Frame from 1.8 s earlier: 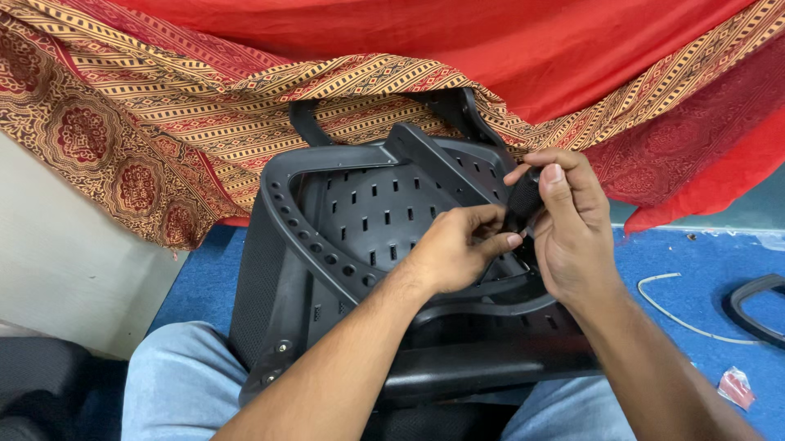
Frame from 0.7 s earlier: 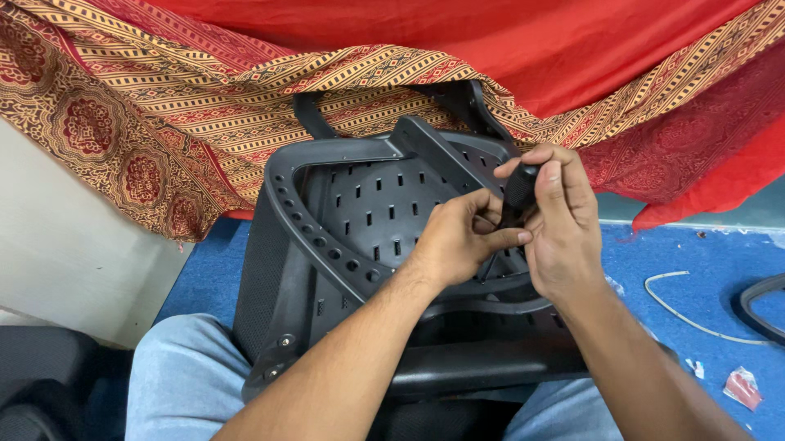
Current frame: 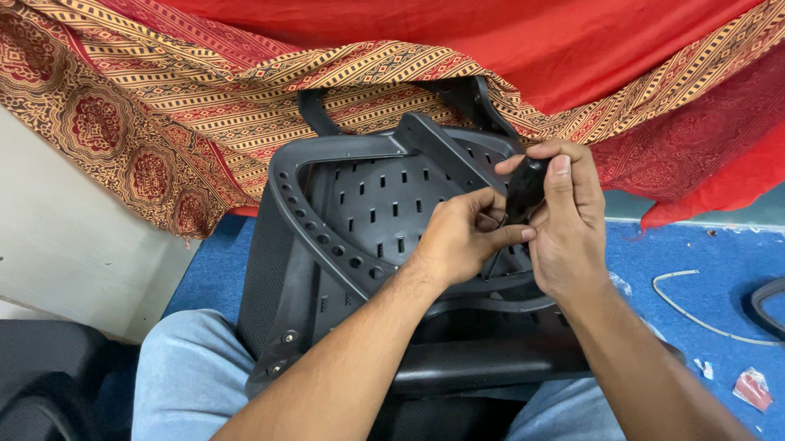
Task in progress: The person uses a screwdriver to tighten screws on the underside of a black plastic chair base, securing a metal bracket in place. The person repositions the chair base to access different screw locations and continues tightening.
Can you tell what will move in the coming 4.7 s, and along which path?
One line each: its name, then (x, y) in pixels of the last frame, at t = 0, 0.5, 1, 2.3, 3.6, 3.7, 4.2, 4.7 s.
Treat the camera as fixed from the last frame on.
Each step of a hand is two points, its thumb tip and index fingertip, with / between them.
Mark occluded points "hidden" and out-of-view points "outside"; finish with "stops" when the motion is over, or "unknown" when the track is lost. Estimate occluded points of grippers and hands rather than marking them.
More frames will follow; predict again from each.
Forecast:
left hand: (531, 235)/(503, 230) (525, 232)/(518, 216) (528, 238)/(503, 227) (531, 235)/(512, 227) (521, 232)/(516, 220) (521, 232)/(516, 218) (520, 234)/(497, 222) (518, 236)/(504, 223)
right hand: (563, 161)/(538, 157) (563, 159)/(539, 147) (545, 167)/(535, 159) (554, 165)/(540, 151) (547, 158)/(536, 148) (551, 157)/(534, 153) (525, 163)/(514, 154) (550, 156)/(522, 153)

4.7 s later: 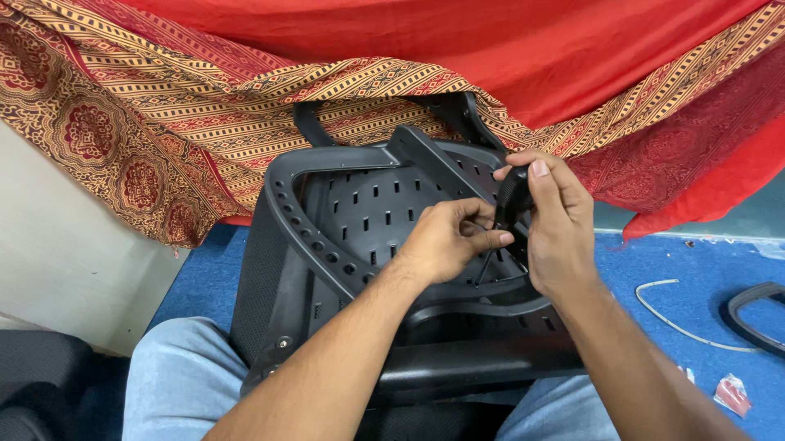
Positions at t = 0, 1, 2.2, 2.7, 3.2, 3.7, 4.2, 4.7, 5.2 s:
left hand: (510, 242)/(497, 230) (516, 246)/(476, 240) (512, 231)/(509, 210) (516, 238)/(498, 229) (524, 242)/(503, 238) (516, 236)/(512, 225) (519, 244)/(497, 236) (520, 243)/(508, 237) (520, 243)/(512, 230)
right hand: (539, 165)/(513, 163) (516, 173)/(503, 164) (539, 161)/(518, 155) (524, 168)/(515, 159) (530, 171)/(523, 166) (549, 163)/(523, 164) (529, 173)/(516, 169) (548, 173)/(531, 169) (531, 175)/(524, 170)

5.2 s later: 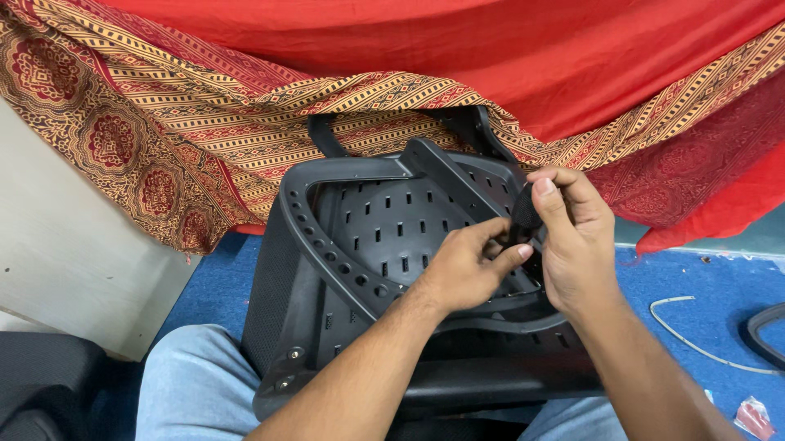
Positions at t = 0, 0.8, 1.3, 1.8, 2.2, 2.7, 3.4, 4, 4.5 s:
left hand: (531, 253)/(522, 240) (529, 256)/(509, 246) (535, 256)/(515, 251) (532, 254)/(525, 241) (535, 254)/(497, 250) (532, 251)/(525, 241) (530, 258)/(508, 248) (535, 262)/(510, 250) (532, 265)/(523, 249)
right hand: (543, 185)/(536, 181) (531, 189)/(534, 177) (558, 187)/(540, 179) (546, 182)/(527, 180) (550, 180)/(534, 178) (546, 185)/(534, 179) (544, 181)/(530, 182) (565, 184)/(534, 184) (571, 189)/(544, 186)

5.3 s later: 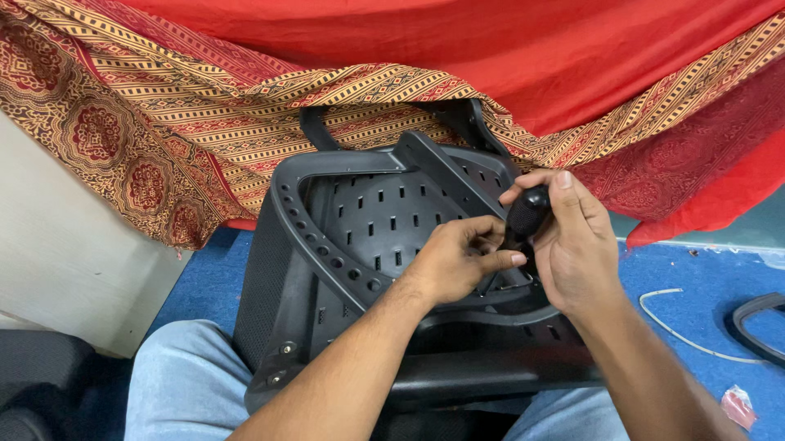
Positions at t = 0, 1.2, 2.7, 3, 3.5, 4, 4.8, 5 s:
black-handled screwdriver: (522, 224) (517, 221) (555, 240) (556, 238) (554, 241) stops
left hand: (522, 262)/(511, 249) (512, 265)/(499, 253) (477, 293)/(482, 283) (475, 296)/(473, 285) (477, 293)/(474, 281) (472, 300)/(476, 284) (477, 298)/(467, 292) (474, 298)/(462, 297)
right hand: (568, 175)/(526, 183) (512, 220)/(515, 187) (569, 194)/(568, 194) (571, 195)/(571, 193) (566, 195)/(563, 198) (559, 199)/(559, 197) stops

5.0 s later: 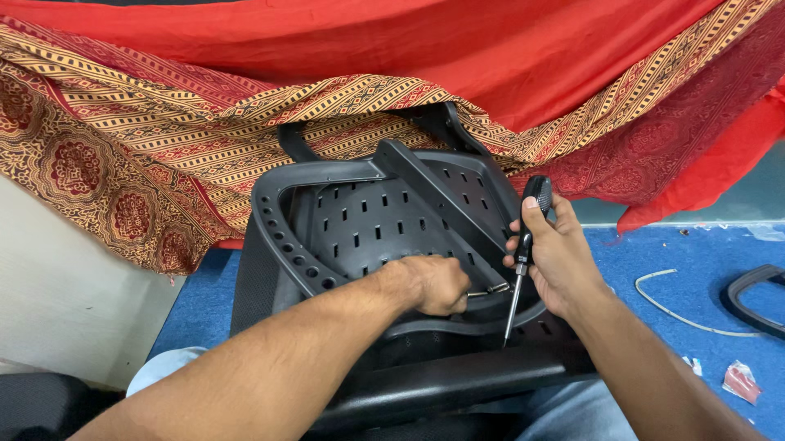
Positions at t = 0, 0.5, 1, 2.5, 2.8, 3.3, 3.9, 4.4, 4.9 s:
black-handled screwdriver: (525, 245) (524, 244) (508, 242) (474, 198) (483, 178) (478, 153) (488, 157) (481, 159) (465, 164)
black plastic armrest frame with holes: (339, 284) (339, 284) (339, 284) (376, 306) (401, 303) (434, 308) (451, 314) (447, 323) (440, 322)
small metal screw: hidden (416, 257) (364, 248) hidden hidden hidden hidden hidden hidden
left hand: (457, 303)/(446, 303) (416, 264)/(404, 282) (365, 250)/(372, 258) (294, 218)/(300, 220) (301, 236)/(308, 241) (358, 291)/(370, 294) (379, 310)/(392, 321) (338, 287)/(349, 294) (333, 265)/(335, 266)
right hand: (527, 199)/(531, 196) (529, 198)/(530, 199) (494, 213)/(511, 200) (470, 221)/(475, 193) (478, 198)/(480, 170) (485, 170)/(473, 153) (496, 168)/(474, 154) (485, 171)/(462, 156) (465, 178)/(450, 168)

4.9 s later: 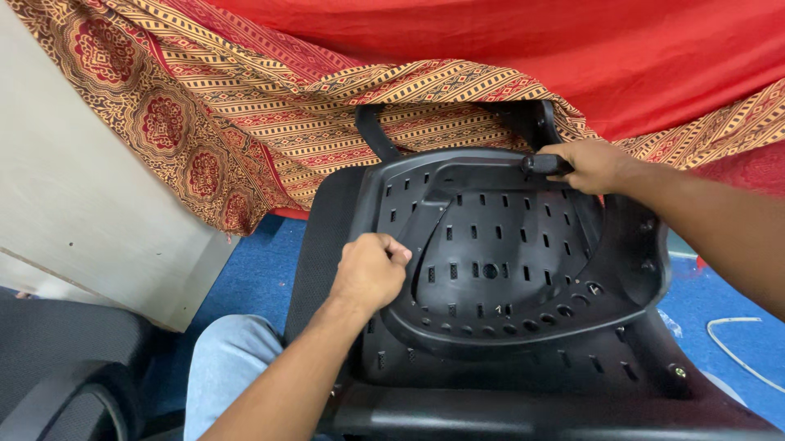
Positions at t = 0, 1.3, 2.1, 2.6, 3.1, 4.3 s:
black-handled screwdriver: (552, 164) (515, 194) (507, 201) (497, 199) (485, 182) (481, 186)
black plastic armrest frame with holes: (508, 333) (493, 338) stops
left hand: (403, 255)/(404, 256) (418, 256)/(424, 249) (420, 261)/(425, 253) (416, 263)/(416, 254) stops
right hand: (550, 180)/(534, 167) (488, 181)/(486, 185) (479, 191)/(475, 196) (469, 184)/(467, 190) (478, 160)/(476, 165) (466, 172)/(476, 165)

